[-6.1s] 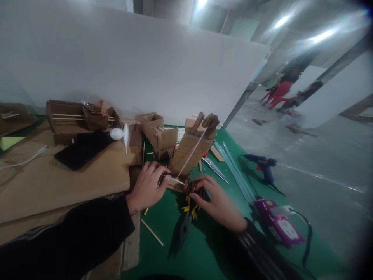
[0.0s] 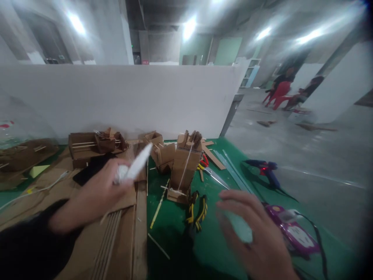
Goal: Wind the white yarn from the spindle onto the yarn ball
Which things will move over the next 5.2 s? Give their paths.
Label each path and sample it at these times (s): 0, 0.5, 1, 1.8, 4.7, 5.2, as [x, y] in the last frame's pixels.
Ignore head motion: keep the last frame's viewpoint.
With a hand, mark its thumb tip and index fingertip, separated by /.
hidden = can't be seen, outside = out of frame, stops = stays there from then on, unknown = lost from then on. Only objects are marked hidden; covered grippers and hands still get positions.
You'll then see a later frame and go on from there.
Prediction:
white yarn ball: [121, 175] [146, 256] [145, 246] outside outside [128, 276]
wooden spindle with white yarn: [139, 163] outside outside outside outside outside
left hand: [131, 175]/[129, 165] [143, 251]/[152, 234] [143, 256]/[147, 224] outside/[170, 271] outside/[102, 275] [138, 277]/[142, 250]
right hand: [220, 212]/[215, 206] outside/[165, 266] outside outside [225, 265]/[213, 230] [167, 278]/outside

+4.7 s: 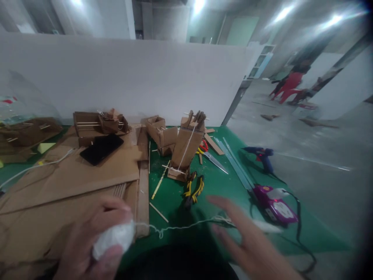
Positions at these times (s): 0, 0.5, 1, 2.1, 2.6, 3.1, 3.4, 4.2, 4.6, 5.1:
white yarn ball: [114, 241] [137, 224] [156, 215] [158, 218] [163, 246] [160, 227] [163, 216] [164, 230] [169, 224] [164, 247]
left hand: [109, 251]/[115, 225] [144, 227]/[148, 207] [151, 217]/[157, 197] [158, 216]/[158, 202] [159, 252]/[163, 215] [165, 226]/[162, 220] [160, 214]/[163, 201] [166, 229]/[165, 218] [163, 224]/[167, 204] [166, 254]/[166, 228]
right hand: [216, 224]/[208, 200] [169, 225]/[163, 247] [148, 242]/[142, 257] [161, 257]/[174, 277] [167, 225]/[174, 242] [168, 234]/[177, 257] [153, 250]/[152, 266] [175, 233]/[176, 260] [159, 248]/[159, 264] [178, 226]/[182, 256]

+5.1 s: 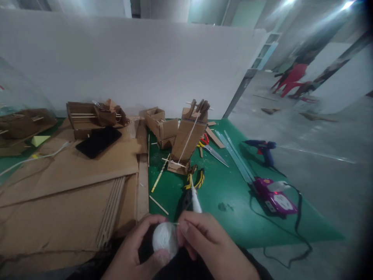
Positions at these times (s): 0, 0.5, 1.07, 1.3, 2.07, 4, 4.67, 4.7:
white yarn ball: [166, 240] [164, 231] [167, 222] [167, 219] [160, 235] hidden [105, 209] [108, 209]
wooden spindle with white yarn: [196, 205] [196, 205] [196, 205] [196, 205] hidden hidden [234, 184] [232, 185]
left hand: [168, 248]/[167, 222] [157, 235]/[166, 210] [165, 222]/[166, 209] [164, 219]/[166, 201] [159, 237]/[159, 215] unknown
right hand: [180, 220]/[184, 250] [161, 240]/[161, 257] [177, 232]/[175, 257] [165, 244]/[166, 267] [168, 209]/[175, 233] unknown

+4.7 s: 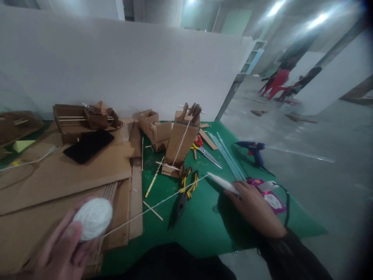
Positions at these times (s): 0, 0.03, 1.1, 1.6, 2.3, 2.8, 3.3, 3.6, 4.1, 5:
white yarn ball: [93, 219] [97, 220] [137, 240] [136, 240] [133, 241] [150, 245] [155, 218] [148, 223] [149, 235] [150, 217]
left hand: [91, 216]/[98, 203] [91, 216]/[98, 203] [117, 218]/[146, 216] unknown
right hand: [227, 190]/[228, 186] [226, 190]/[227, 183] [163, 228]/[170, 241] [168, 198]/[175, 210] [155, 233]/[155, 249] [167, 212]/[168, 234] [148, 250]/[157, 277] [153, 225]/[160, 247] [162, 206]/[164, 221] [151, 236]/[155, 261]

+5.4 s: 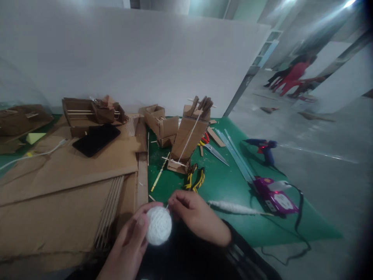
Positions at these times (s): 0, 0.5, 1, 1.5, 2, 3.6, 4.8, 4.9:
white yarn ball: [158, 226] [163, 225] [159, 211] [158, 206] [164, 226] hidden [161, 216] [159, 211]
left hand: [144, 210]/[158, 205] [152, 208]/[162, 203] [147, 202]/[155, 197] [152, 215]/[151, 191] [155, 228]/[162, 206] unknown
right hand: [167, 200]/[173, 216] [168, 205]/[171, 224] [156, 229]/[157, 253] [152, 226]/[154, 241] [168, 191]/[170, 201] [168, 189]/[171, 200] [159, 190]/[170, 201] [162, 187]/[171, 199]

